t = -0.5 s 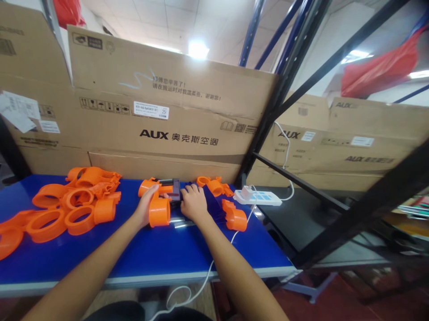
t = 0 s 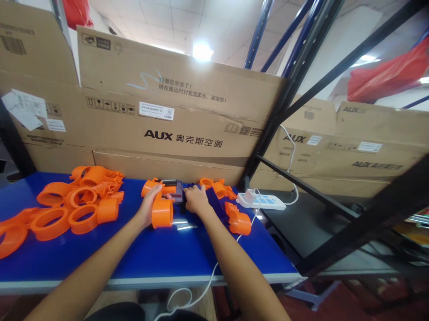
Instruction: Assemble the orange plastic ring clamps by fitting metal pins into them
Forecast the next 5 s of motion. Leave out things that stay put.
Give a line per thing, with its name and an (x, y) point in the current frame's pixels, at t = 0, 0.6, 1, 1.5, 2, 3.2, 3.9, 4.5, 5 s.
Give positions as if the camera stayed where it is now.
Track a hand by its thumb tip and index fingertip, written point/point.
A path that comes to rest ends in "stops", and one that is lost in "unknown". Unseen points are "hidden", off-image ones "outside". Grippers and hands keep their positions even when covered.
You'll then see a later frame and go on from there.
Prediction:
orange plastic ring clamp: (162, 207) (163, 207) (164, 208) (163, 209) (166, 213) (167, 219) stops
small dark blue plastic piece: hidden hidden (187, 189) (184, 185) (179, 188) (178, 194) (173, 198) stops
left hand: (162, 184)/(166, 193) (163, 185)/(166, 192) (163, 185)/(166, 191) (164, 187)/(167, 190) (167, 189)/(168, 189) (174, 195)/(171, 191) stops
right hand: (188, 199)/(185, 193) (189, 193)/(188, 194) (190, 186)/(189, 188) (190, 186)/(187, 187) (185, 188)/(182, 189) (179, 190)/(181, 196) (177, 196)/(174, 187) (176, 197)/(176, 194) (177, 198)/(179, 199)

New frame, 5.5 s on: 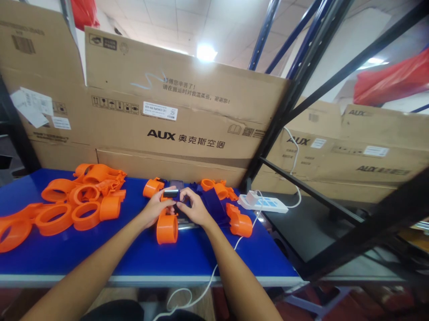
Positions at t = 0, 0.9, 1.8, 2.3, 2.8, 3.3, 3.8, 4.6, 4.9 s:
orange plastic ring clamp: (167, 220) (170, 221) (168, 225) (165, 216) (167, 217) (168, 215) (170, 210) (172, 200) (167, 194)
small dark blue plastic piece: (176, 200) (179, 196) (174, 194) (169, 191) (168, 191) hidden hidden hidden hidden
dark blue plastic cover: hidden hidden hidden (211, 194) (208, 186) (178, 194) (178, 191) (180, 194) (178, 199)
left hand: (176, 201)/(174, 185) (177, 201)/(176, 185) (176, 195)/(179, 191) (168, 187)/(172, 186) (168, 187)/(174, 187) (167, 185)/(176, 187) (165, 184)/(168, 181) (167, 190)/(165, 178) unknown
right hand: (179, 200)/(182, 201) (182, 193)/(184, 187) (179, 193)/(179, 192) (215, 191)/(218, 188) (213, 183)/(213, 180) (177, 198)/(177, 188) (178, 198)/(176, 186) (176, 204)/(178, 188) (175, 207)/(178, 186)

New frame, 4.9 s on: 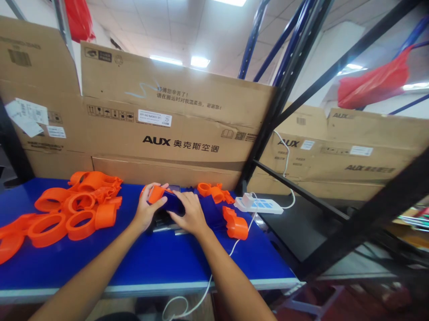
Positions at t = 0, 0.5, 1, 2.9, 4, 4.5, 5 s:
orange plastic ring clamp: (162, 199) (161, 199) (162, 197) (142, 194) stops
orange plastic ring clamp: (107, 214) (107, 214) (107, 214) (107, 214) (157, 190) (175, 207) (159, 216)
right hand: (170, 212)/(173, 191) (171, 210)/(174, 189) (171, 209)/(176, 188) (197, 191)/(191, 184) (186, 192)/(182, 184) (188, 189)/(183, 193) (173, 214)/(177, 215)

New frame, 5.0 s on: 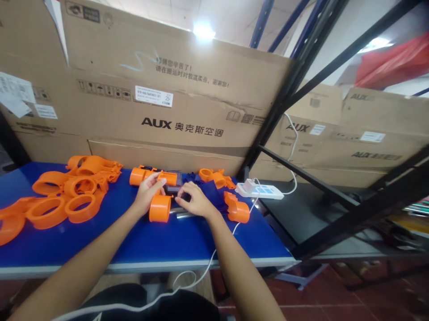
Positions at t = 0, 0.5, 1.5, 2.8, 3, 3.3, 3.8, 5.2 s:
metal pin: (178, 210) (177, 209) (185, 179) (183, 181) (183, 181) (180, 182) (189, 179) (174, 180)
left hand: (166, 179)/(164, 175) (159, 176)/(158, 176) (166, 181)/(165, 177) (166, 182)/(167, 181) (166, 182)/(168, 181) (168, 185)/(170, 181) (165, 181)/(165, 177) (171, 188)/(171, 180)
right hand: (176, 199)/(179, 200) (175, 211)/(177, 208) (187, 179)/(188, 184) (183, 184)/(182, 190) (183, 185)/(182, 191) (182, 186)/(183, 194) (188, 181)/(185, 178) (183, 186)/(179, 183)

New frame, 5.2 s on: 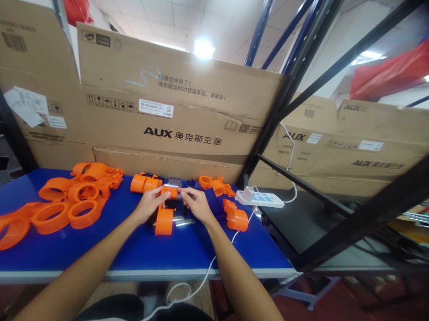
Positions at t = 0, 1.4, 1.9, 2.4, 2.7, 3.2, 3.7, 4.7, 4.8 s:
left hand: (170, 195)/(171, 186) (172, 195)/(170, 187) (172, 195)/(170, 188) (172, 195)/(171, 189) (173, 196)/(171, 190) (167, 189)/(168, 185) (166, 188)/(166, 184) stops
right hand: (182, 192)/(178, 190) (179, 192)/(182, 185) (179, 194)/(177, 188) (179, 192)/(180, 192) (179, 191)/(181, 192) (191, 189)/(189, 182) (200, 197)/(199, 191) (189, 189)/(191, 185) (190, 188)/(191, 185)

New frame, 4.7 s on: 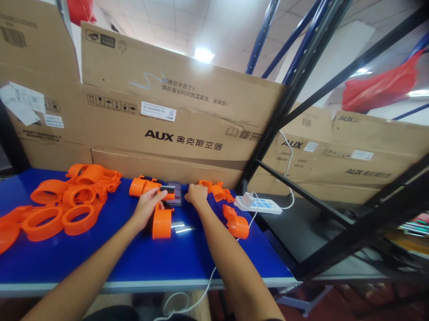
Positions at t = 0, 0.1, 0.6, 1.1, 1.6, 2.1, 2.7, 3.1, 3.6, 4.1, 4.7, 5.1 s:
orange plastic ring clamp: (162, 216) (163, 216) (165, 214) (164, 212) (168, 214) (162, 218) (162, 217) (162, 218) (164, 229) (164, 227) stops
small dark blue plastic piece: hidden hidden (187, 187) (177, 196) (180, 189) (173, 196) (171, 195) (171, 196) stops
left hand: (166, 192)/(166, 191) (166, 192)/(166, 191) (165, 191)/(166, 188) (164, 189)/(165, 187) (166, 192)/(165, 188) (168, 196)/(167, 190) (167, 195)/(165, 193) (167, 195)/(166, 194) (173, 203)/(173, 192) (174, 205)/(177, 193) (173, 201)/(177, 196) (171, 198)/(173, 194)
right hand: (189, 193)/(191, 190) (190, 193)/(191, 189) (189, 185)/(186, 187) (172, 197)/(173, 198) (181, 191)/(183, 191) (174, 199)/(174, 197) (176, 199)/(170, 193) (176, 200)/(171, 195) (181, 194)/(176, 187) (179, 194)/(177, 191) (174, 197)/(179, 196) (182, 193)/(179, 194)

